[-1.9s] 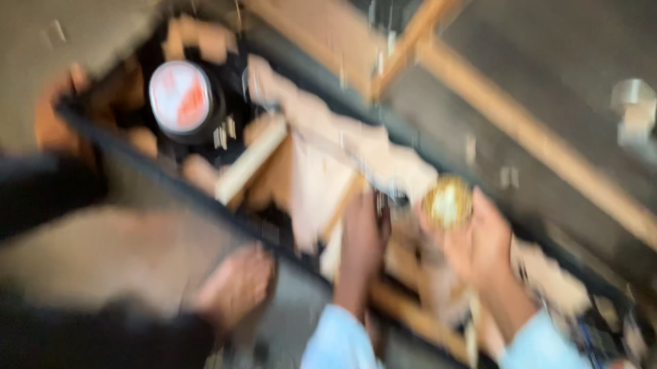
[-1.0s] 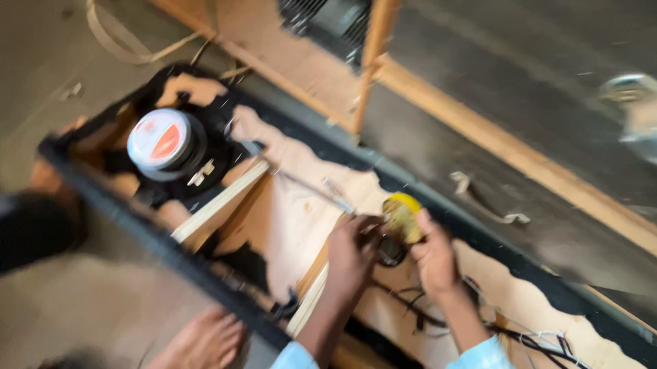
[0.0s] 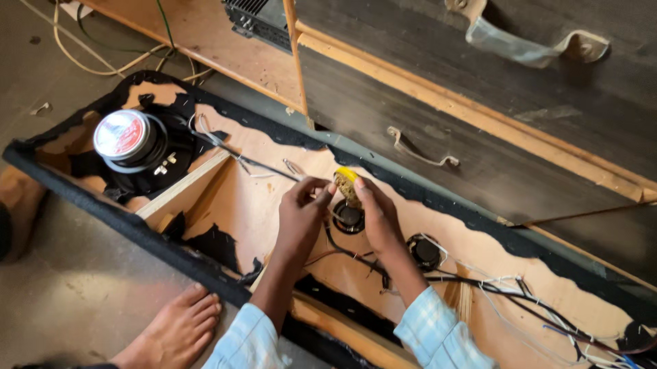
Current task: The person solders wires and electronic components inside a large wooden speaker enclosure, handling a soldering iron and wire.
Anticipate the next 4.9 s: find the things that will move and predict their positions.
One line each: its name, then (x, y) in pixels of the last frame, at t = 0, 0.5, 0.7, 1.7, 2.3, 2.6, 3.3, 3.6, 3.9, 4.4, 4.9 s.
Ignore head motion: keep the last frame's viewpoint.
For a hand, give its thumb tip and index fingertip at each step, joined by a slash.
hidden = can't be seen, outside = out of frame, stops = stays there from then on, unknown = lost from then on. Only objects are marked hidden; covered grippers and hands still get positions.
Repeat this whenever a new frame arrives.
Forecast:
round yellow flux tin: (348, 187) (362, 198) (357, 199) (464, 226) (486, 272) (484, 267) (482, 270) (489, 270) (494, 271) (500, 270) (488, 267)
bundle of black and white speaker wires: (359, 258) (353, 258) (348, 257) (375, 264) (362, 255) (375, 263) (379, 266) stops
left hand: (335, 184)/(333, 187) (332, 198)/(320, 188) (333, 194)/(322, 189) (339, 196)/(316, 169) (451, 263)/(453, 252) (475, 261)/(465, 257) (472, 262)/(475, 258) (459, 265)/(459, 261) (449, 245)/(441, 245) (452, 247)/(429, 235) (479, 261)/(472, 260)
right hand: (361, 185)/(347, 178) (380, 185)/(357, 186) (374, 185)/(354, 186) (507, 225)/(463, 211) (530, 268)/(489, 255) (518, 264)/(483, 255) (508, 264)/(478, 258) (525, 264)/(491, 256) (532, 266)/(500, 254) (542, 269)/(508, 256) (521, 263)/(490, 252)

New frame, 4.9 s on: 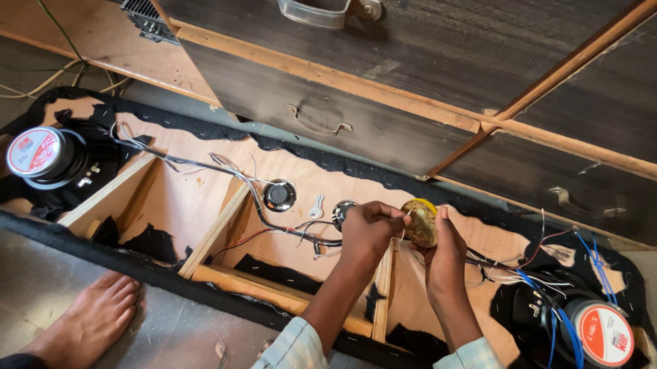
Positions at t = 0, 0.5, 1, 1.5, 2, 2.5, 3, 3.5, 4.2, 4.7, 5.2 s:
round yellow flux tin: (421, 222) (419, 224) (452, 215) outside (621, 289) (606, 262) (611, 263) (608, 265) (600, 267) (608, 270) outside
bundle of black and white speaker wires: (320, 242) (321, 242) (394, 236) (368, 255) (358, 235) (386, 236) (375, 233) (378, 233) (372, 235) (370, 235) (352, 240)
left hand: (408, 218)/(404, 218) (407, 218)/(403, 217) (384, 244)/(373, 229) (545, 307)/(541, 291) (551, 280)/(547, 269) (549, 265)/(550, 264) (549, 264)/(545, 261) (550, 274)/(550, 267) (550, 257)/(546, 265) (553, 260)/(546, 262) (540, 244)/(527, 212)
right hand: (445, 212)/(422, 209) (442, 212)/(418, 211) (487, 213)/(459, 204) outside (655, 306)/(624, 305) (619, 277)/(614, 248) (608, 274)/(613, 246) (629, 280)/(614, 257) (594, 281)/(605, 250) (589, 285)/(610, 254) outside/(653, 265)

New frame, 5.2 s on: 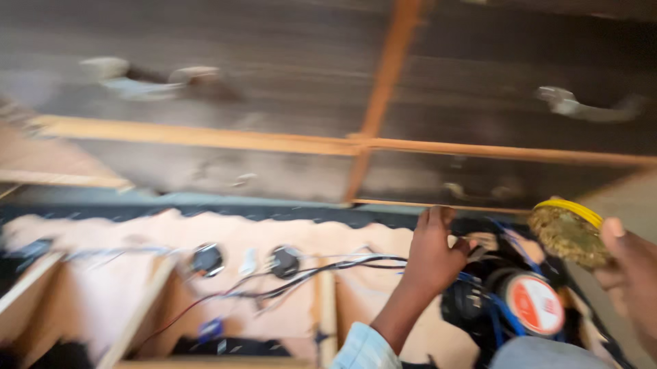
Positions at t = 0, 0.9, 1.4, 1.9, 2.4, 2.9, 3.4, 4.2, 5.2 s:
round yellow flux tin: (570, 233) (83, 204) (114, 205) (130, 225) (122, 228) (129, 225) (89, 213) (197, 271) (164, 271)
bundle of black and white speaker wires: (293, 283) (247, 289) (219, 262) (244, 272) (215, 268) (223, 270) (227, 273) hidden hidden
left hand: (467, 241)/(448, 213) (56, 246)/(56, 252) (55, 234)/(43, 235) (111, 231)/(109, 227) (105, 236)/(89, 238) (107, 237)/(92, 237) (103, 230)/(106, 229) (116, 272)/(71, 255) outside
right hand: (602, 227)/(569, 234) (58, 177)/(80, 202) (99, 179)/(107, 207) (125, 198)/(121, 216) (126, 202)/(122, 213) (129, 206)/(131, 215) (109, 210)/(110, 201) (216, 238)/(212, 247) unknown

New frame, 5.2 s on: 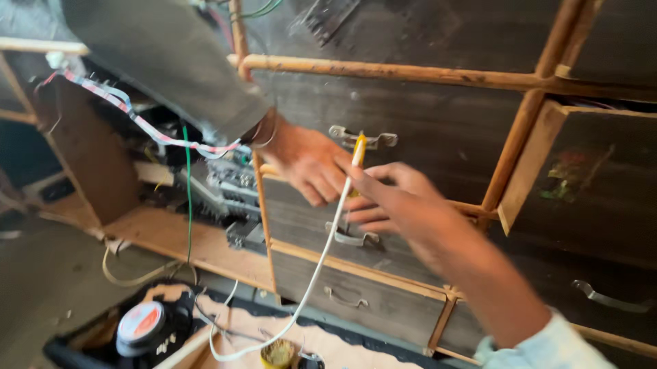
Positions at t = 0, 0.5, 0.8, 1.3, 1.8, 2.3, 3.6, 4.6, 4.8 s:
yellow soldering iron with white cord: (357, 164) (387, 127) (466, 162) (500, 224) (522, 263) (452, 281) (379, 313) outside outside
left hand: (123, 327)/(93, 323) outside outside outside outside (346, 359)/(351, 361) outside outside outside
right hand: (360, 175)/(371, 176) (388, 125)/(413, 135) (439, 172)/(458, 165) (456, 264)/(459, 232) (476, 287)/(473, 275) (432, 303)/(431, 300) (374, 278)/(367, 291) outside outside

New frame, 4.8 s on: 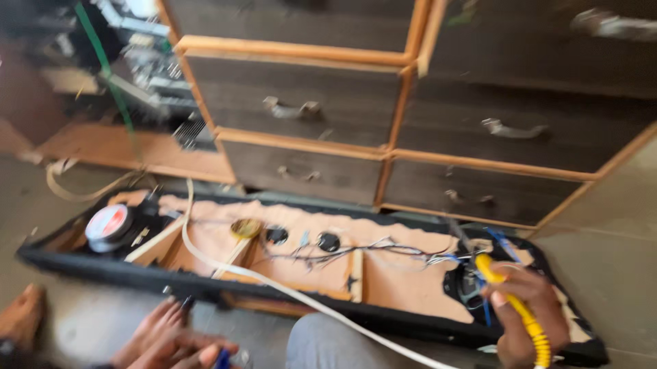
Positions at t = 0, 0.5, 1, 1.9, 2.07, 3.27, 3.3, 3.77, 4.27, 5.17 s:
yellow soldering iron with white cord: (489, 271) (333, 196) (303, 184) (314, 204) (329, 195) (332, 189) (331, 188) (350, 185) (359, 194) (386, 165)
left hand: (209, 328)/(212, 330) (178, 342)/(173, 339) (170, 344)/(167, 338) (167, 354)/(166, 346) (173, 351)/(172, 344) (164, 333)/(175, 318) (164, 334)/(177, 319) (164, 345)/(165, 336) (217, 316)/(218, 316) (281, 286)/(280, 294)
right hand: (505, 296)/(505, 286) (343, 211)/(341, 205) (310, 193)/(306, 188) (326, 217)/(319, 211) (346, 199)/(341, 195) (347, 194)/(345, 188) (347, 194)/(344, 188) (368, 192)/(364, 189) (376, 197)/(373, 193) (402, 168)/(403, 167)

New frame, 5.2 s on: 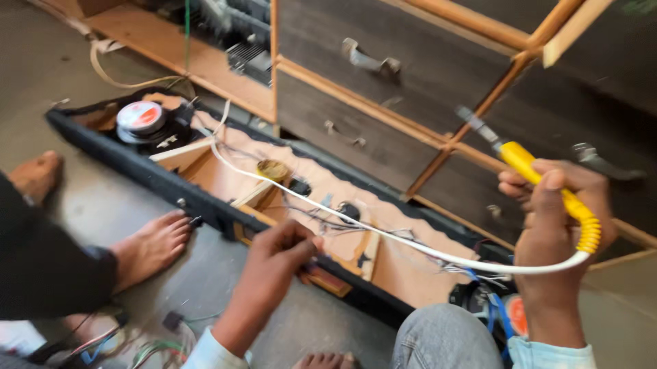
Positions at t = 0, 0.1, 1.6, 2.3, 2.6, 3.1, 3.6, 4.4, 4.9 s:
yellow soldering iron with white cord: (519, 161) (517, 171) (650, 272) (553, 265) (531, 275) stops
left hand: (318, 246)/(314, 253) (292, 248)/(289, 253) (391, 310)/(385, 311) (452, 303)/(443, 301) (463, 300)/(460, 302) (474, 302)/(470, 305) stops
right hand: (548, 174)/(541, 171) (548, 182)/(540, 181) (651, 248)/(645, 253) (575, 242)/(564, 249) (548, 253)/(541, 261) (540, 253)/(535, 263) stops

